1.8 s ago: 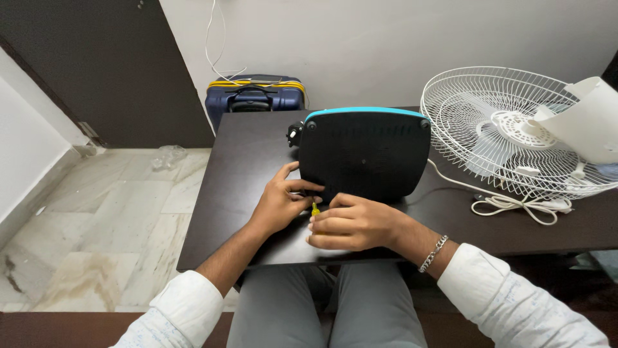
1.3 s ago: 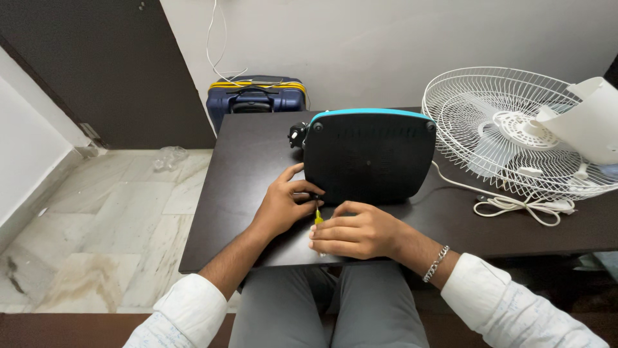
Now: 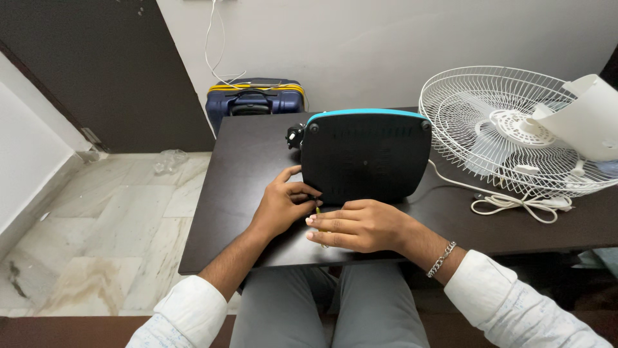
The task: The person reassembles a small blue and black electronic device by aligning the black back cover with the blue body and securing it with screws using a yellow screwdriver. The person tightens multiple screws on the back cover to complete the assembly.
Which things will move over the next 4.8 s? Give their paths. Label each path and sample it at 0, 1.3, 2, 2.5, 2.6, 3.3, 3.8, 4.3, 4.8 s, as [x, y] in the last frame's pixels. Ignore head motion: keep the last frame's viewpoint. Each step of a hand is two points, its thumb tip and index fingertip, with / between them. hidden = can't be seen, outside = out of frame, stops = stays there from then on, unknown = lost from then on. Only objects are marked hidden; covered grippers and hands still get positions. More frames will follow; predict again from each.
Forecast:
left hand: [316, 203]/[317, 193] [315, 202]/[316, 193] [312, 203]/[314, 193] [311, 202]/[313, 193] [310, 203]/[314, 194] [312, 203]/[316, 193] [316, 201]/[316, 191] [315, 205]/[311, 173] [314, 200]/[310, 176]
right hand: [330, 234]/[308, 233] [322, 239]/[300, 242] [318, 238]/[303, 243] [318, 236]/[306, 240] [314, 238]/[302, 242] [317, 238]/[296, 243] [318, 236]/[311, 240] [314, 242]/[296, 246] [319, 241]/[314, 240]

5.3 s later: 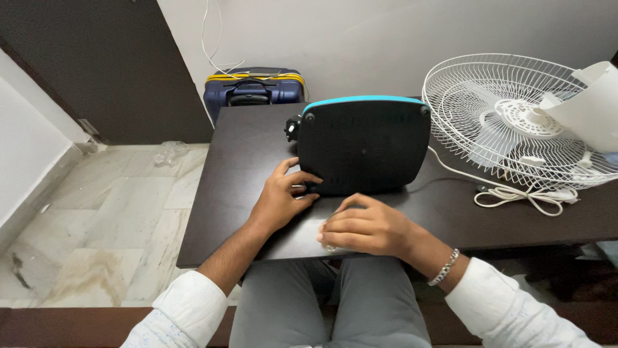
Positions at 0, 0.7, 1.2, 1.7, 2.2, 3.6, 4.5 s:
yellow screwdriver: [328, 242] [470, 176] [501, 191] [490, 187] [483, 181] [414, 194] [418, 195]
blue and black device: [364, 146] [356, 146] [356, 147] [356, 147] [356, 147] [354, 150] [353, 151]
left hand: [316, 196]/[318, 181] [307, 193]/[307, 183] [289, 166]/[276, 161] [374, 191]/[365, 182] [393, 201]/[387, 188] [408, 142]/[408, 110] [406, 142]/[406, 109]
right hand: [330, 245]/[320, 236] [450, 171]/[454, 167] [490, 196]/[496, 181] [480, 190]/[487, 181] [476, 190]/[485, 179] [406, 200]/[408, 184] [408, 196]/[413, 192]

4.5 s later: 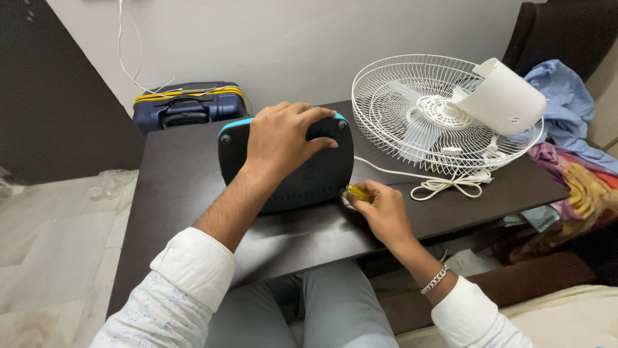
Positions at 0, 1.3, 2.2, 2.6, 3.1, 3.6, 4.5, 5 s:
yellow screwdriver: [359, 193] [357, 190] [360, 194] [397, 183] [365, 224] [369, 223] stops
left hand: [335, 146]/[329, 114] [335, 146]/[328, 115] [334, 144]/[330, 112] [343, 169]/[345, 141] [342, 204]/[345, 185] [341, 198]/[337, 191] [342, 200]/[341, 193] [342, 200]/[341, 195]
right hand: [350, 197]/[355, 191] [345, 196]/[351, 178] [346, 198]/[351, 177] [383, 181]/[377, 177] [351, 219]/[363, 213] [359, 218]/[370, 217] [357, 213]/[368, 217] [354, 212]/[368, 214]

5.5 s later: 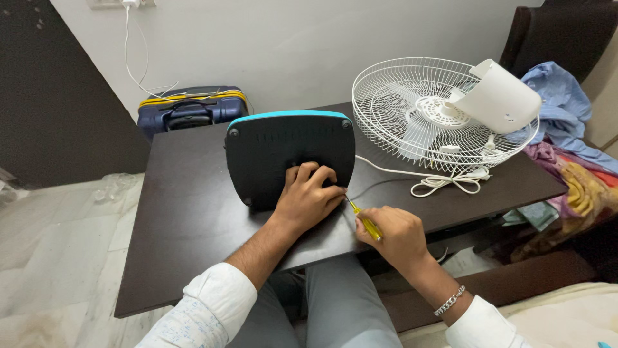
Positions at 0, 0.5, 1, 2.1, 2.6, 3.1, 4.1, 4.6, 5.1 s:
yellow screwdriver: [365, 220] [359, 222] [358, 222] [356, 211] [354, 213] [355, 210] stops
left hand: [341, 199]/[340, 194] [341, 200]/[341, 192] [341, 199]/[341, 197] [345, 199]/[344, 191] [344, 199]/[345, 195] [347, 201]/[347, 197] [320, 121]/[301, 98] [319, 125]/[290, 118] [316, 126]/[289, 116]
right hand: [356, 221]/[364, 215] [352, 223]/[360, 219] [346, 227]/[359, 212] [365, 233]/[353, 226] [366, 239]/[351, 234] [363, 235]/[352, 227] [371, 237]/[352, 226] [373, 234]/[356, 224] [373, 230]/[355, 221]

